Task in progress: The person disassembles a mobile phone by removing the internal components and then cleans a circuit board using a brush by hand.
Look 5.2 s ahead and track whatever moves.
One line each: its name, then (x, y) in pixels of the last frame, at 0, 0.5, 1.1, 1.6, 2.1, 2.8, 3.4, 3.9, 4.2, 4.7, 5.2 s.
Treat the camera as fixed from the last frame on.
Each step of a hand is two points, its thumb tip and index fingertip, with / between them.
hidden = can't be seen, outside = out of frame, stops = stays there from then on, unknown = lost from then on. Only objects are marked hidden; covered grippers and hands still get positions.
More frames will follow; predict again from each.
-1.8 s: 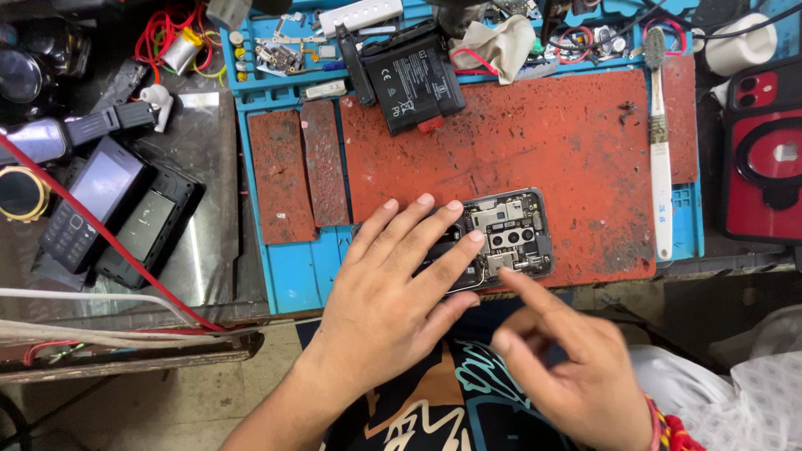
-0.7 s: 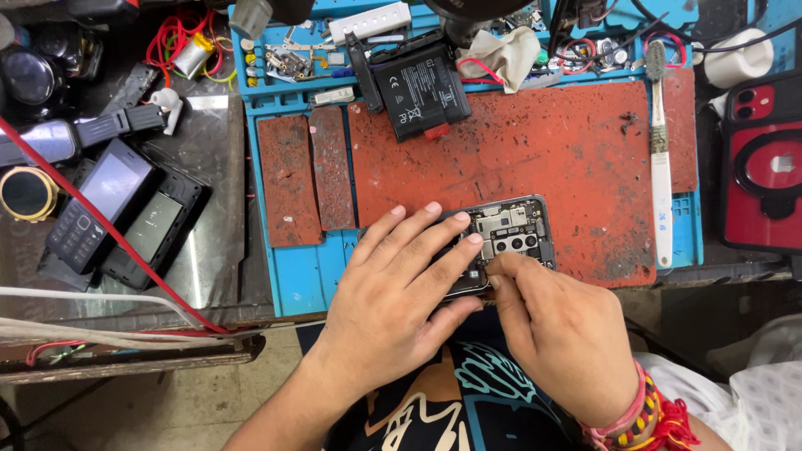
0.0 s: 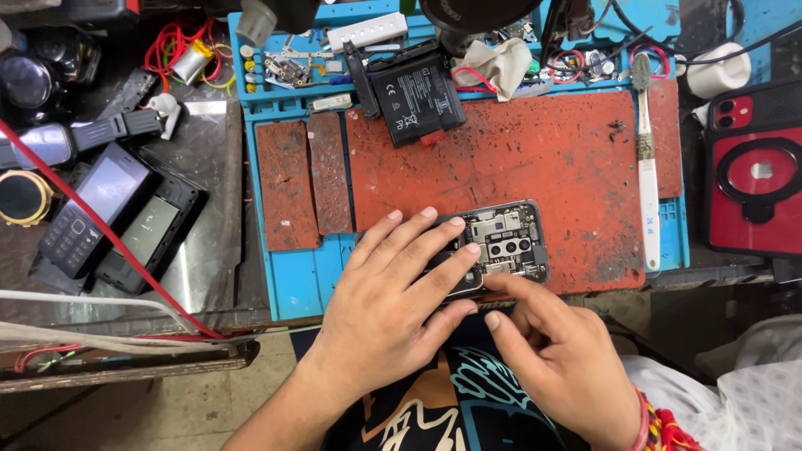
left hand: (467, 309)/(472, 250) (464, 311)/(468, 251) (461, 310)/(466, 250) (467, 307)/(469, 236) (469, 307)/(466, 234) (466, 310)/(468, 237) (465, 312)/(467, 241) stops
right hand: (494, 323)/(489, 285) (492, 302)/(486, 277) (488, 305)/(484, 278) (499, 328)/(492, 271) (495, 376)/(490, 286) (506, 367)/(494, 287) (506, 347)/(506, 285) (488, 333)/(489, 280) (495, 316)/(495, 284) (491, 302)/(493, 283) (482, 325)/(479, 308)

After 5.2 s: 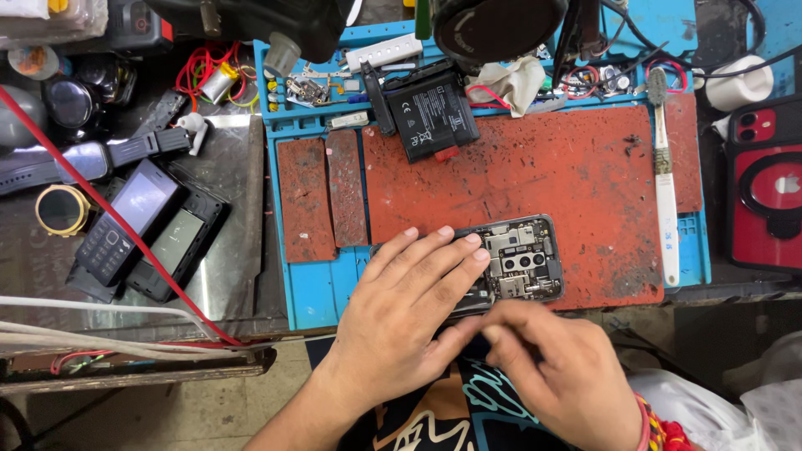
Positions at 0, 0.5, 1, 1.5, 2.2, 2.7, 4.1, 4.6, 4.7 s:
left hand: (479, 321)/(482, 254) (482, 325)/(478, 248) (481, 322)/(472, 241) (480, 321)/(467, 240) (482, 324)/(469, 241) (483, 319)/(462, 238) (488, 314)/(467, 230) stops
right hand: (494, 335)/(492, 317) (531, 285)/(504, 260) (500, 288)/(467, 249) (507, 277)/(472, 257) (506, 285)/(470, 264) (514, 295)/(491, 280) (555, 323)/(542, 291) stops

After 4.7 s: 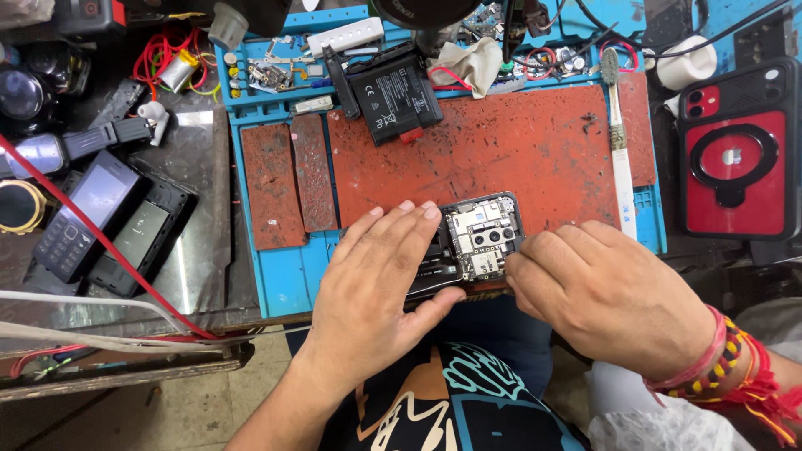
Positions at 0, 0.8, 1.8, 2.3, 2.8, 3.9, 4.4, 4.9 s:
opened dark smartphone chassis: (435, 249) (432, 252) (424, 252) (422, 251) (422, 250) (416, 252) stops
left hand: (459, 294)/(431, 211) (463, 286)/(424, 198) (457, 285)/(419, 196) (458, 286)/(417, 197) (456, 285)/(416, 198) (449, 285)/(405, 194) stops
right hand: (521, 297)/(512, 265) (505, 226)/(500, 205) (494, 213)/(498, 199) (499, 199)/(505, 192) (488, 209)/(475, 193) (466, 222)/(447, 215) (452, 203)/(455, 219) (456, 203)/(447, 207)

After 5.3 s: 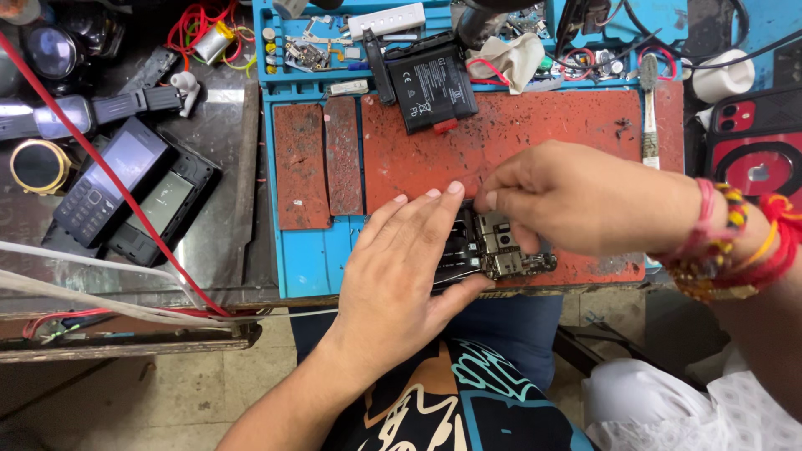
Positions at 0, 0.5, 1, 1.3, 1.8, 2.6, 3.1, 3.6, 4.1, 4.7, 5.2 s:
left hand: (488, 283)/(454, 184) (493, 284)/(459, 184) (491, 284)/(456, 185) (490, 283)/(457, 184) (489, 285)/(457, 186) (492, 283)/(461, 190) (487, 294)/(467, 190) (489, 290)/(478, 208) (489, 293)/(480, 213) (488, 293)/(475, 217) (487, 294)/(473, 217)
right hand: (483, 204)/(487, 220) (487, 190)/(486, 209) (502, 193)/(492, 180) (502, 216)/(499, 199) (520, 228)/(494, 201) (552, 292)/(539, 257) (535, 299)/(534, 281) (572, 259)/(578, 242) (550, 266)/(549, 244) (543, 284)/(537, 253) (562, 290)/(528, 244)

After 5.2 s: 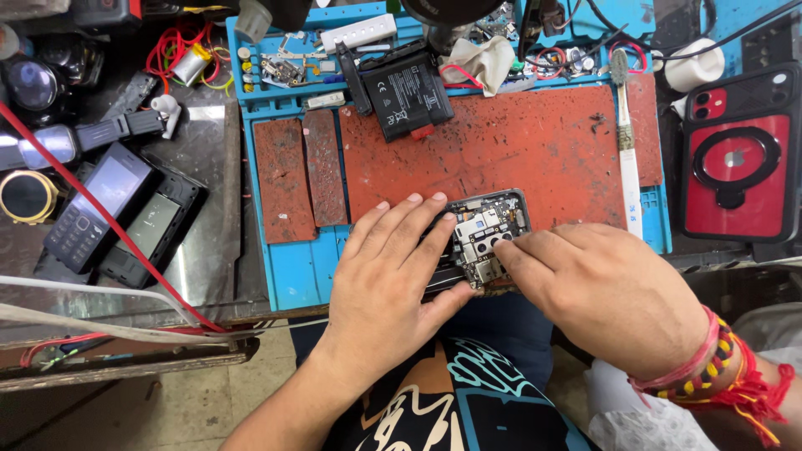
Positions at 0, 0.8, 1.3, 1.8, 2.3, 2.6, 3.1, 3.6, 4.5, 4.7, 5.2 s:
opened dark smartphone chassis: (440, 247) (438, 248) (441, 247) (441, 249) (445, 254) (444, 253) (445, 252) (446, 252) (332, 196) (331, 204) (331, 204)
phone circuit board with cameras: (485, 247) (485, 246) (493, 241) (494, 248) (503, 253) (499, 252) (502, 248) (500, 253) (494, 235) (497, 235) (502, 237)
left hand: (467, 293)/(448, 220) (468, 294)/(448, 220) (472, 299)/(448, 204) (467, 300)/(456, 205) (467, 302)/(458, 229) (467, 300)/(458, 229) (471, 302)/(463, 224) (466, 301)/(461, 201) (371, 235)/(332, 153) (458, 280)/(438, 208) (512, 289)/(509, 207)
right hand: (539, 284)/(503, 242) (524, 281)/(516, 252) (524, 281)/(528, 262) (521, 285)/(526, 271) (537, 287)/(536, 276) (535, 286)/(534, 274) (529, 285)/(531, 275) (525, 287)/(528, 284) (506, 274)/(509, 268) (540, 264)/(551, 257) (633, 175)/(647, 167)

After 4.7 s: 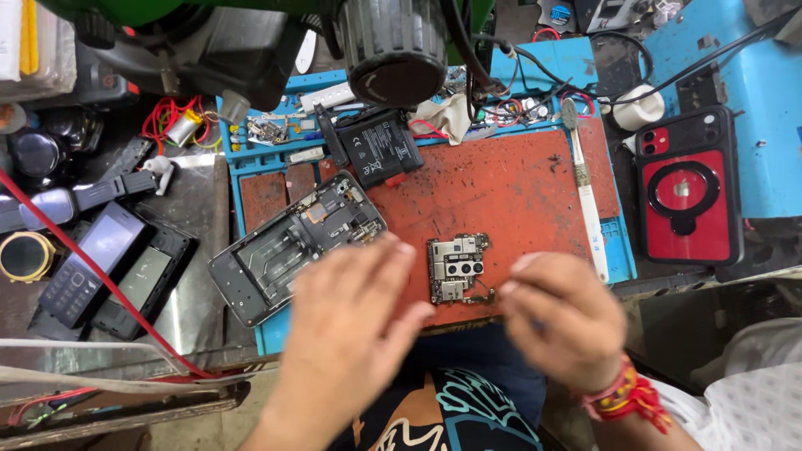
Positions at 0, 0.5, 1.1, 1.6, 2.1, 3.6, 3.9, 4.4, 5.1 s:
phone circuit board with cameras: (459, 268) (464, 270) (471, 267) (467, 272) (470, 273) (486, 272) (486, 273) (487, 272) (490, 282)
white toothbrush: (584, 189) (584, 189) (586, 193) (621, 222) (555, 276) (562, 287) (575, 271) (562, 318) (684, 293)
left hand: (427, 313)/(401, 247) (480, 319)/(468, 241) (481, 313)/(468, 241) (446, 269)/(451, 232) (457, 279)/(457, 241) (489, 329)/(479, 242) (488, 327)/(478, 240) (489, 325)/(483, 243) (492, 324)/(490, 250)
right hand: (505, 293)/(512, 286) (585, 204)/(597, 196) (581, 215)/(601, 179) (614, 258)/(624, 221) (512, 313)/(508, 281) (523, 323)/(489, 264) (534, 307)/(489, 264) (519, 351)/(495, 279) (602, 292)/(602, 269)

